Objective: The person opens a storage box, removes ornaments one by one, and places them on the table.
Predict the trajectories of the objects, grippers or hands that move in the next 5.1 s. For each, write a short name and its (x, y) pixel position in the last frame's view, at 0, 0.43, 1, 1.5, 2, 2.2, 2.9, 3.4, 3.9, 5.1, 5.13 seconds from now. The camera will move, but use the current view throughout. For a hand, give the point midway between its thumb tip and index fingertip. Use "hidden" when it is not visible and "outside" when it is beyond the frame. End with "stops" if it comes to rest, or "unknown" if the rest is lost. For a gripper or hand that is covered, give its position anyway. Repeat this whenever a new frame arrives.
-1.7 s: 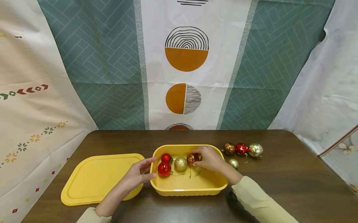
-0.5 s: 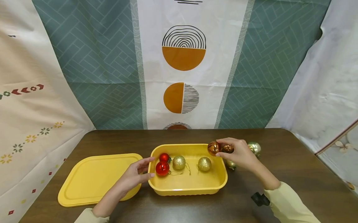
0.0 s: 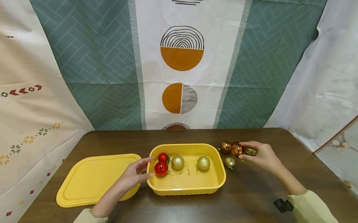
shiny copper ball ornament: (237, 150) (243, 156) (241, 161) (241, 161) (241, 162) (241, 162) (249, 166) stops
right hand: (239, 151) (244, 157) (242, 161) (241, 162) (241, 162) (240, 162) (214, 157) (177, 163) (159, 168) stops

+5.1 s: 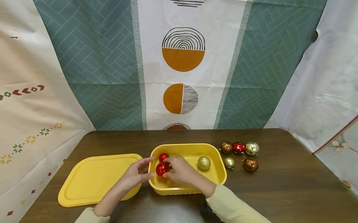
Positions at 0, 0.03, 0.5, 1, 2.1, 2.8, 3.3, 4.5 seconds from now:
shiny red ball ornament: (163, 169) (164, 169) (189, 156) (222, 148) (266, 158) (260, 163) (256, 162) (253, 161)
right hand: (161, 169) (162, 169) (188, 157) (224, 148) (268, 159) (261, 164) (257, 162) (253, 161)

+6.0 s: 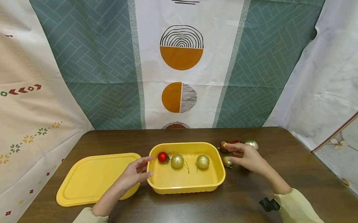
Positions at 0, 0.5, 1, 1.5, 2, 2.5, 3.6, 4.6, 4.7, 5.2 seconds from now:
gold glitter ball ornament: (202, 162) (202, 162) (203, 160) (203, 160) (212, 152) (235, 157) (238, 175) (233, 175) stops
right hand: (225, 153) (204, 158) (201, 160) (200, 160) (212, 153) (235, 157) (237, 175) (217, 161) (211, 160) (185, 159)

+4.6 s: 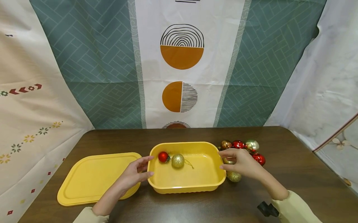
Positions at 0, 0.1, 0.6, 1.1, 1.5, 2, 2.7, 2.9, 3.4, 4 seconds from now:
gold glitter ball ornament: (178, 161) (178, 161) (178, 161) (178, 161) (177, 162) (177, 162) (205, 158) (218, 156) (244, 157) (249, 170)
right hand: (218, 161) (212, 160) (186, 159) (176, 159) (174, 160) (175, 159) (204, 156) (217, 154) (244, 155) (249, 169)

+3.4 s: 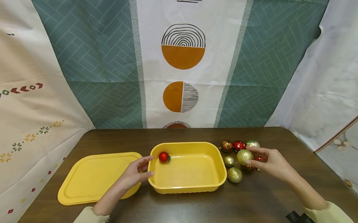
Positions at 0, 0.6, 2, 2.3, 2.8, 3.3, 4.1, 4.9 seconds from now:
gold glitter ball ornament: (245, 157) (250, 171) (247, 176) stops
small matte red ball ornament: (164, 157) (164, 157) (164, 157) (164, 157) (164, 157) (164, 157) (163, 157) (159, 164)
right hand: (245, 156) (249, 170) (246, 175) (246, 173) (222, 162) (185, 157) (161, 158) (157, 163)

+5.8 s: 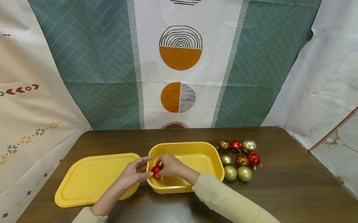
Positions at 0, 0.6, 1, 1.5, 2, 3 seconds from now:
small matte red ball ornament: (157, 170) (177, 167) (202, 161) (235, 152) (258, 163) (257, 174)
right hand: (154, 173) (175, 168) (201, 161) (235, 153) (258, 161) (256, 175)

